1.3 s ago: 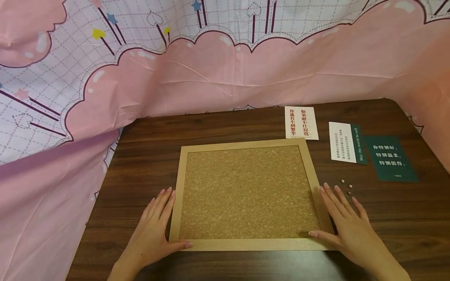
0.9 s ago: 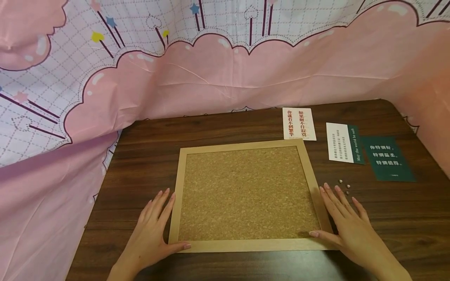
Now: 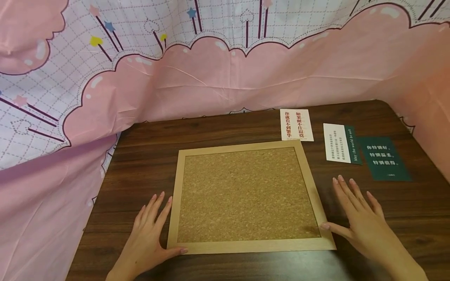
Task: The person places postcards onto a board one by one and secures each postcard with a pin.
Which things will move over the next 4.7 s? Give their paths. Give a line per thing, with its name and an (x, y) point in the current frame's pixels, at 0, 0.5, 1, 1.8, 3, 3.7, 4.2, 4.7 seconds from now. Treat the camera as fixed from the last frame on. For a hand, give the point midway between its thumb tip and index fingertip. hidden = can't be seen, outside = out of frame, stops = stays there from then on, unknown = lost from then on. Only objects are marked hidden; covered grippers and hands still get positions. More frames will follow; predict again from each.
left hand: (184, 222) (183, 225) (183, 228) (184, 232) stops
right hand: (327, 203) (355, 188) (380, 174) (403, 148) (417, 126) (412, 130) (399, 141) (393, 151)

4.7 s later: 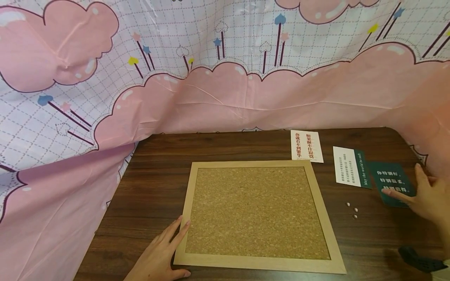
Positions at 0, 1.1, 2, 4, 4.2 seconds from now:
dark green postcard with white text: (394, 183) (392, 183) (392, 183) hidden (403, 157)

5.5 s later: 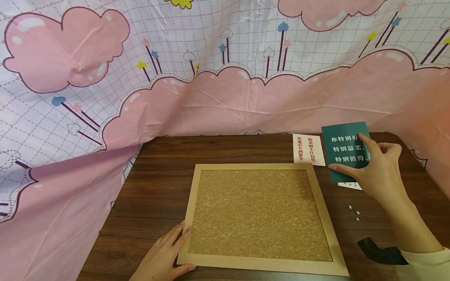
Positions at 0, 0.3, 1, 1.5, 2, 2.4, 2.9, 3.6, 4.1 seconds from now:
dark green postcard with white text: (347, 152) (333, 157) (311, 172) (302, 177) (296, 185) (296, 188) stops
right hand: (348, 149) (335, 155) (312, 168) (304, 174) (298, 182) (297, 185) stops

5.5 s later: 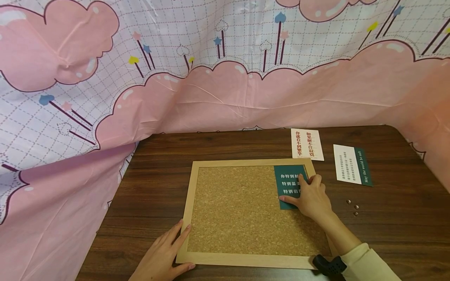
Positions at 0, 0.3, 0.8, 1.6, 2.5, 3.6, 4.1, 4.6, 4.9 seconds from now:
left hand: (198, 241) (197, 241) (197, 241) (197, 242) (196, 239) (196, 223) (194, 210) (208, 197) (216, 194)
right hand: (292, 185) (292, 184) (293, 184) (293, 185) (294, 181) (310, 164) (334, 149) (355, 148) (356, 158)

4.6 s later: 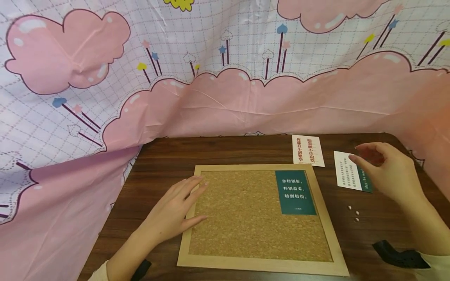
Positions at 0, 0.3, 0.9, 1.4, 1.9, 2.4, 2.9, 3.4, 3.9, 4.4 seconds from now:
left hand: (211, 199) (219, 195) (238, 190) (255, 192) (272, 192) (281, 203) (294, 215) (292, 214) stops
right hand: (355, 153) (356, 163) (369, 181) (368, 193) (364, 203) (362, 207) stops

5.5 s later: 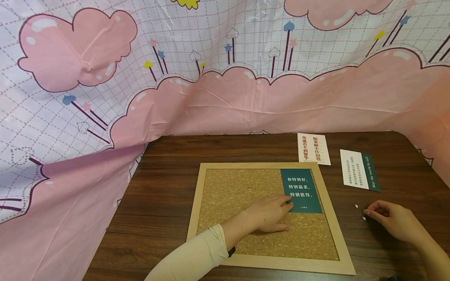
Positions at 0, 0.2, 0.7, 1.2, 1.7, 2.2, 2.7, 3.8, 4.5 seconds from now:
small white push pin: (364, 212) (365, 212) (365, 211) (366, 203) (359, 191) (346, 177) (328, 168) (312, 170) (307, 172)
right hand: (365, 210) (365, 209) (366, 209) (368, 202) (360, 189) (348, 175) (330, 167) (314, 169) (309, 171)

